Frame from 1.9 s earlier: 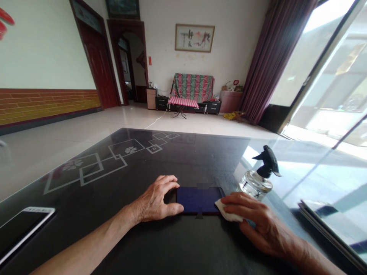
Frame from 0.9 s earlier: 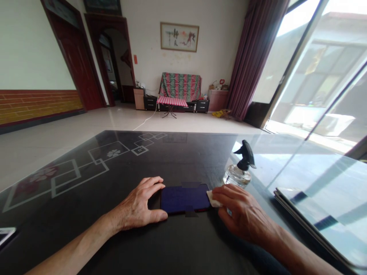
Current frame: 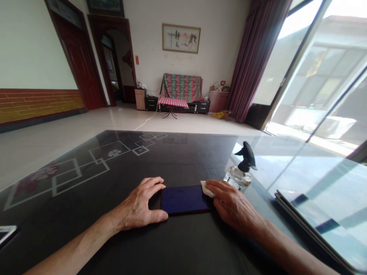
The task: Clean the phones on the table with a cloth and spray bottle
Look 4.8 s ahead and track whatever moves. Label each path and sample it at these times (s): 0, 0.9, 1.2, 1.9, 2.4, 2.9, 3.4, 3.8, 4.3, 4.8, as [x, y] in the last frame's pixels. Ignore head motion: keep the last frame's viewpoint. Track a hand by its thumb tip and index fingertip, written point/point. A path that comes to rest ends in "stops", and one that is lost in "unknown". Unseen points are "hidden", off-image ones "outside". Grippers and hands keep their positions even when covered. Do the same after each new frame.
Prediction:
dark blue smartphone: [186, 199] [186, 199] [184, 200] [185, 199] [177, 201] [181, 200] [175, 201] [185, 200] [179, 200] [177, 201]
white cleaning cloth: [207, 189] [205, 189] [204, 190] [203, 190] [182, 192] [193, 189] [178, 190] [167, 194] [187, 187] [178, 189]
right hand: [218, 196]/[203, 187] [214, 197]/[202, 187] [213, 197]/[201, 187] [212, 197]/[201, 187] [191, 200]/[178, 192] [201, 192]/[191, 190] [185, 195]/[175, 193] [178, 201]/[165, 198] [194, 191]/[186, 190] [185, 194]/[176, 192]

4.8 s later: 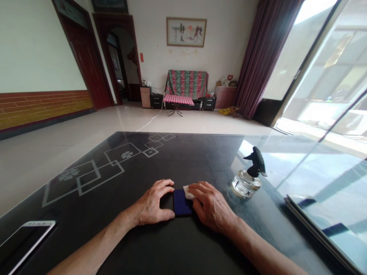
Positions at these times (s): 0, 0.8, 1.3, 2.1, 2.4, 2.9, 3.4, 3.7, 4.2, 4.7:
dark blue smartphone: [188, 203] [196, 201] [196, 202] [194, 201] [195, 201] [197, 202] [195, 201] [197, 202] [195, 201] [194, 197]
white cleaning cloth: [189, 192] [219, 196] [223, 212] [219, 200] [222, 210] [217, 215] [201, 216] [216, 213] [208, 215] [181, 219]
right hand: [196, 197]/[187, 194] [229, 204]/[217, 195] [233, 221]/[220, 216] [227, 206]/[216, 199] [232, 217]/[222, 214] [229, 223]/[214, 217] [215, 227]/[196, 217] [229, 220]/[214, 214] [222, 224]/[205, 213] [195, 225]/[177, 221]

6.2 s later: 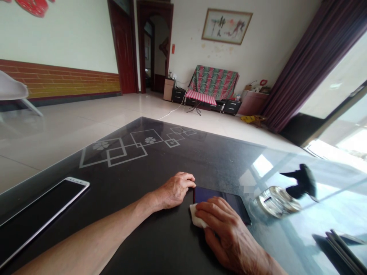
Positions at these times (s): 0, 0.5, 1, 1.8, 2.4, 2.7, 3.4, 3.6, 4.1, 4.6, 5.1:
dark blue smartphone: [219, 199] [216, 197] [218, 200] [216, 197] [215, 199] [215, 198] [216, 195] [219, 199] [209, 200] [214, 202] [213, 203]
white cleaning cloth: [197, 216] [199, 216] [194, 195] [193, 216] [191, 217] [192, 193] [196, 211] [196, 206] [195, 189] [225, 195] [231, 197]
left hand: [188, 186]/[198, 190] [186, 184]/[195, 188] [184, 179]/[194, 181] [185, 182]/[195, 185] [184, 182]/[194, 186] [184, 181]/[194, 181] [184, 179]/[195, 185] [183, 180]/[194, 186] [183, 178]/[193, 181] [199, 209]/[199, 186] [195, 214]/[201, 190]
right hand: [209, 225]/[196, 220] [211, 226]/[194, 215] [200, 197]/[192, 199] [203, 223]/[189, 216] [201, 221]/[189, 215] [198, 195]/[191, 197] [205, 218]/[193, 211] [203, 210]/[193, 205] [200, 190]/[193, 192] [232, 198]/[224, 195] [238, 199]/[230, 193]

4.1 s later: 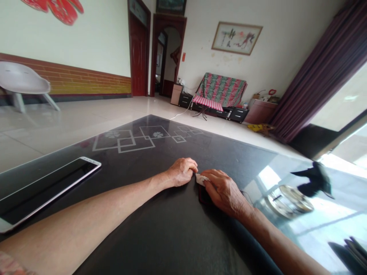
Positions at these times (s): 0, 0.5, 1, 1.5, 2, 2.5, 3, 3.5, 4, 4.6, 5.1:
white cleaning cloth: [201, 180] [232, 189] [238, 191] [248, 196] [243, 216] [224, 205] [239, 213] [235, 210] [247, 195] [249, 198] [252, 207]
left hand: [189, 171]/[199, 175] [205, 200]/[205, 179] [200, 204]/[207, 183] [198, 200]/[205, 181] stops
right hand: [207, 180]/[200, 182] [239, 191]/[230, 189] [246, 194]/[237, 188] [254, 201]/[245, 196] [252, 219]/[243, 221] [237, 212]/[222, 206] [250, 219]/[237, 217] [246, 216]/[233, 211] [254, 198]/[244, 194] [254, 200]/[247, 201] [255, 206]/[259, 219]

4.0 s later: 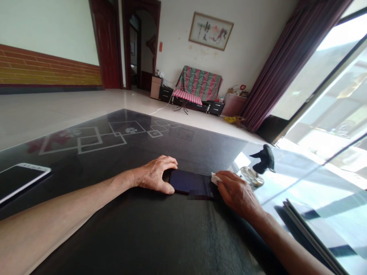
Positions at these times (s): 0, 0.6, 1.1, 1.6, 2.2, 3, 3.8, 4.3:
white cleaning cloth: [216, 180] [217, 182] [218, 189] [217, 187] [213, 195] hidden [215, 192] [190, 191]
right hand: [220, 182]/[214, 179] [220, 183]/[216, 185] [220, 188]/[223, 199] [218, 188]/[215, 192] [223, 200]/[208, 199] unknown

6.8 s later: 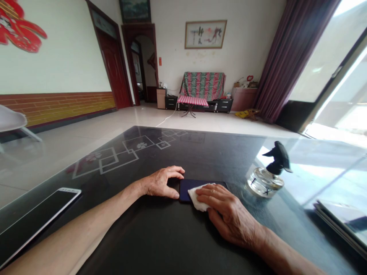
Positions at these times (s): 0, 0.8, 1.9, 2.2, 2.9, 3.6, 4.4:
dark blue smartphone: [201, 190] [197, 192] [204, 205] [208, 207] [208, 207] [209, 213] [213, 216]
white cleaning cloth: [199, 199] [205, 185] [214, 184] [224, 176] [223, 176] [208, 207] [201, 184]
left hand: [178, 199]/[184, 181] [173, 186]/[183, 182] [173, 195]/[187, 203] [183, 188]/[196, 191] [193, 175]/[204, 178] [189, 179]/[199, 181] [187, 178]/[198, 179]
right hand: [210, 207]/[193, 200] [213, 193]/[202, 186] [223, 185]/[215, 186] [234, 178]/[224, 176] [231, 179]/[223, 176] [222, 215]/[207, 213] [210, 188]/[199, 185]

